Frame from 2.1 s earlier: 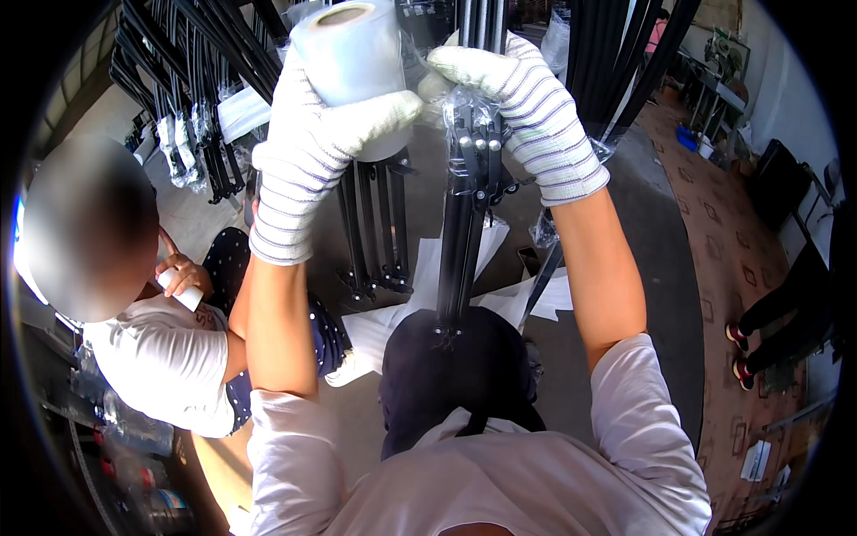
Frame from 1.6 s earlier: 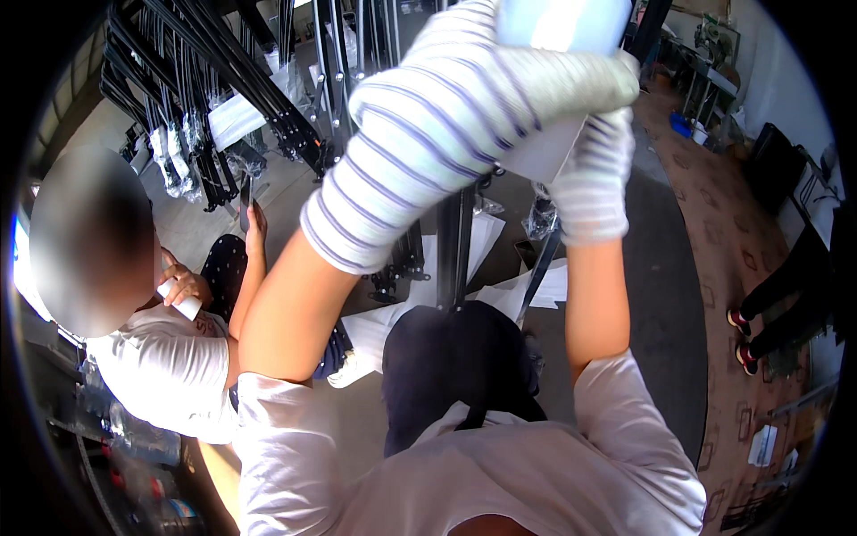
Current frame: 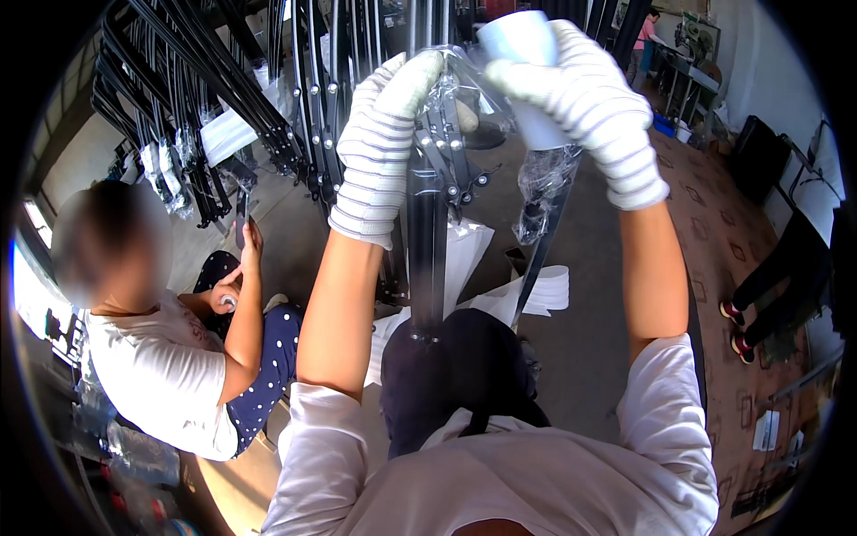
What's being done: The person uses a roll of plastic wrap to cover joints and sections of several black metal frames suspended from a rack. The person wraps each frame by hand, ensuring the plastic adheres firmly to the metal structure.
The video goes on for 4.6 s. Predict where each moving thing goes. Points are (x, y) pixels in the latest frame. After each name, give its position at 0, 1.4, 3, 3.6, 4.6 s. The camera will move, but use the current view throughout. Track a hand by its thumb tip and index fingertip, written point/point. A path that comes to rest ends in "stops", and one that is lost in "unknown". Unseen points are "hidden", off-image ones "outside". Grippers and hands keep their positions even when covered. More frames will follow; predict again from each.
roll of clear plastic wrap: (530, 78) (370, 41) (569, 174) (594, 199) hidden
folded black metal frame: (435, 141) (438, 120) (438, 120) (439, 137) (441, 141)
left hand: (437, 62)/(453, 75) (403, 53)/(372, 35) (567, 227)/(530, 116) (464, 59)/(415, 34) (403, 111)/(428, 88)
right hand: (497, 76)/(530, 37) (411, 18)/(388, 26) (608, 169)/(563, 128) (664, 170)/(562, 133) (434, 221)/(432, 187)

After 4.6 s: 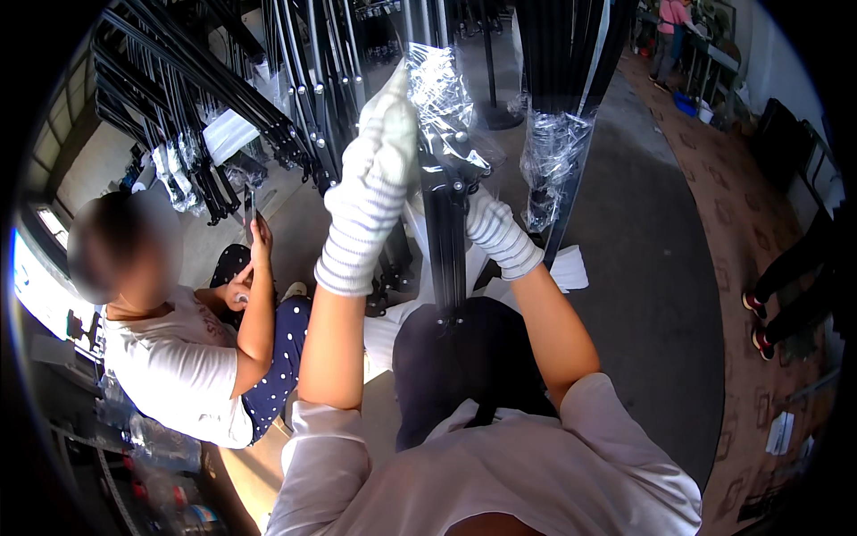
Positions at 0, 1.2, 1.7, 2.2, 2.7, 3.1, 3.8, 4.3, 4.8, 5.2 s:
roll of clear plastic wrap: hidden (316, 258) (286, 298) (445, 140) (510, 121) (458, 130) (381, 149) (364, 162) (321, 224) (324, 231)
folded black metal frame: (442, 127) (399, 125) (420, 123) (416, 125) (410, 126) (422, 128) (426, 130) (427, 138) (427, 138) (424, 158)
left hand: (386, 102)/(415, 74) (311, 268)/(323, 213) (255, 301)/(297, 232) (474, 153)/(443, 57) (419, 157)/(433, 134) (400, 160)/(387, 138) (383, 178)/(358, 148) (391, 176)/(366, 155) (344, 242)/(316, 183) (329, 275)/(325, 185)
right hand: (437, 213)/(434, 178) (390, 158)/(368, 111) (414, 148)/(393, 110) (531, 170)/(472, 117) (549, 100)/(483, 110) (451, 149)/(435, 134) (439, 164)/(401, 134) (472, 116)/(462, 84) (368, 146)/(357, 122) (386, 169)/(396, 142)

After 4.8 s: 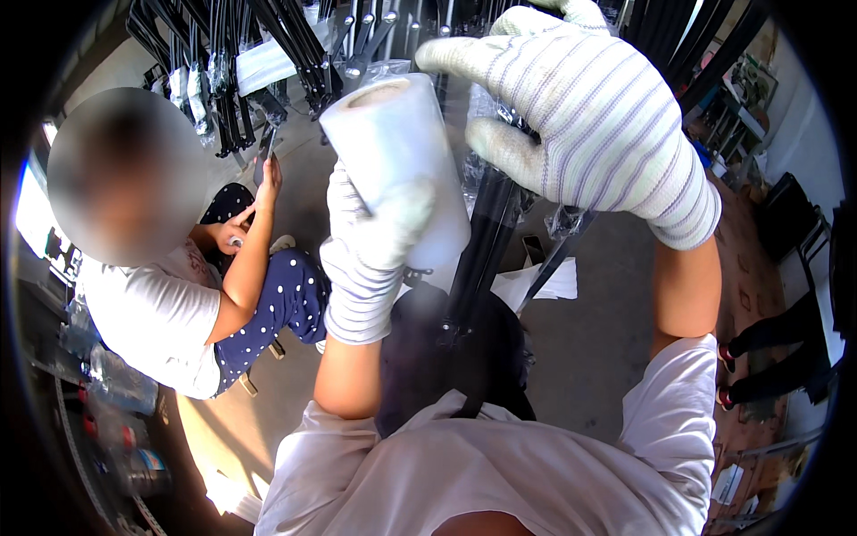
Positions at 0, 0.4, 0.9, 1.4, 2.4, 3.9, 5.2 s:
roll of clear plastic wrap: (398, 167) (406, 175) (367, 188) (412, 205) (542, 245) (457, 323) (248, 276)
folded black metal frame: (506, 167) (513, 137) (492, 155) (526, 186) (568, 112) (533, 116) (533, 116)
left hand: (429, 192)/(397, 126) (418, 220)/(406, 130) (371, 233)/(346, 154) (409, 237)/(361, 174) (554, 299)/(553, 217) (446, 320)/(445, 310) (303, 295)/(305, 274)
right hand: (499, 103)/(490, 78) (511, 131)/(526, 111) (480, 129)/(496, 114) (494, 112)/(520, 109) (580, 169)/(557, 138) (451, 336)/(450, 309) (231, 300)/(224, 250)

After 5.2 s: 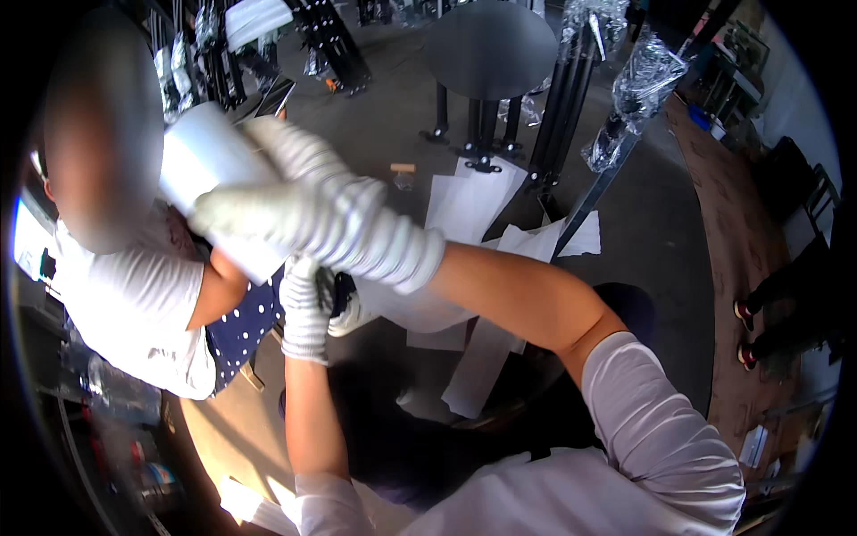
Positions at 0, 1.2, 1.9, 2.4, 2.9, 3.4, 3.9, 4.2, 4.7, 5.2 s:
roll of clear plastic wrap: (230, 188) (387, 195) (437, 263) (464, 271) (458, 267) (678, 204) (658, 116) (647, 105) (603, 181) (494, 263)
folded black metal frame: (593, 20) (593, 20) (593, 20) (593, 20) (593, 20) (593, 20) outside outside outside (595, 6)
left hand: (308, 252)/(309, 230) (397, 269)/(395, 255) (452, 297)/(446, 292) (467, 303)/(469, 294) (461, 304)/(453, 300) (549, 148)/(538, 89) (567, 37)/(574, 14) (551, 10)/(559, 11) (531, 209)/(520, 169) (473, 313)/(471, 296)
right hand: (199, 215)/(200, 161) (394, 164)/(376, 198) (444, 237)/(429, 260) (466, 249)/(456, 275) (463, 254)/(448, 273) (732, 234)/(623, 158) (699, 131)/(630, 70) (695, 122)/(610, 51) (642, 180)/(575, 165) (498, 243)/(484, 255)

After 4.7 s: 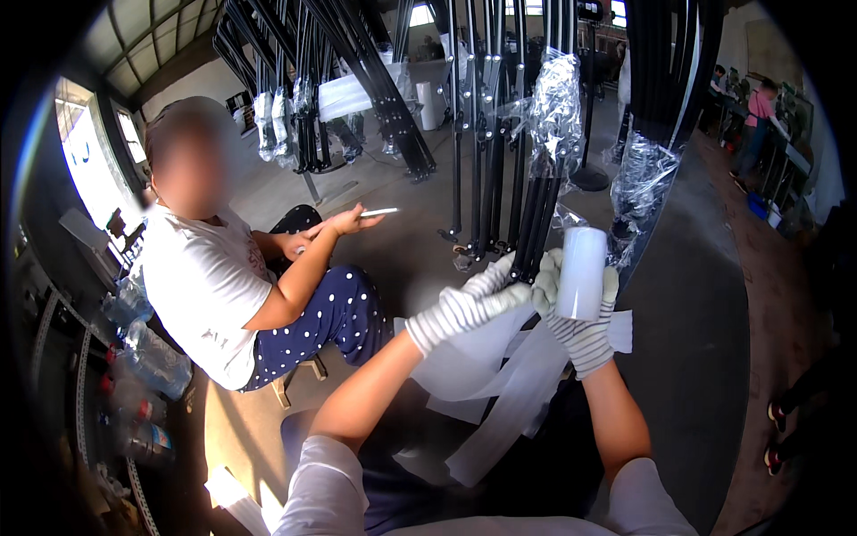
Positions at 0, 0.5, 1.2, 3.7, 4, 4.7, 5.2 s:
roll of clear plastic wrap: (581, 273) (510, 344) (491, 354) (511, 332) (512, 348) (637, 290) (616, 207)
left hand: (520, 295)/(522, 262) (477, 381)/(482, 368) (484, 379)/(463, 371) (499, 361)/(493, 356) (485, 338)/(474, 324) (547, 201)/(505, 155) (590, 163)/(575, 102)
right hand: (620, 272)/(558, 260) (514, 327)/(504, 336) (491, 338)/(487, 348) (525, 315)/(489, 323) (526, 330)/(514, 345) (684, 322)/(606, 241) (662, 203)/(607, 157)

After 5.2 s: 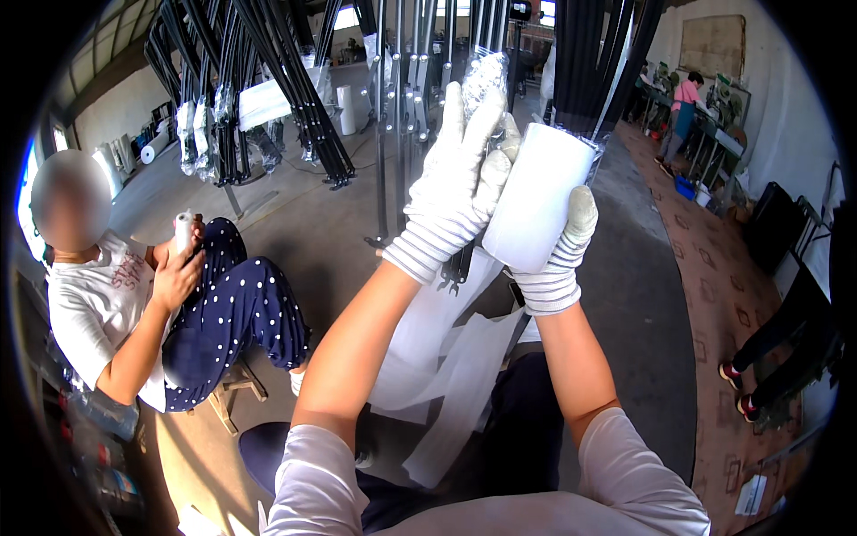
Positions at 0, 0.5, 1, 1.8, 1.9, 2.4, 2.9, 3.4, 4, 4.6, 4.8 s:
roll of clear plastic wrap: (538, 198) (511, 254) (567, 189) (545, 203) (541, 200) (558, 199) (549, 203) (542, 213) (457, 281) (460, 237) (466, 244)
folded black metal frame: (485, 96) (479, 110) (466, 103) (408, 103) (410, 99) (494, 120) (486, 115) (528, 109) (507, 120) (436, 103) (440, 129)
left hand: (509, 157)/(494, 96) (481, 194)/(436, 129) (428, 138)/(458, 135) (398, 159)/(396, 147) (403, 154)/(402, 145) (464, 229)/(455, 200) (475, 242)/(473, 217) (508, 255)/(499, 234) (468, 286)/(466, 251) (420, 255)/(400, 204) (432, 252)/(427, 216)
right hand: (588, 192)/(527, 150) (554, 257)/(491, 198) (622, 187)/(555, 145) (592, 204)/(549, 182) (592, 204)/(549, 179) (604, 204)/(560, 173) (593, 192)/(529, 157) (604, 182)/(514, 146) (488, 283)/(451, 218) (521, 212)/(440, 190) (526, 217)/(452, 191)

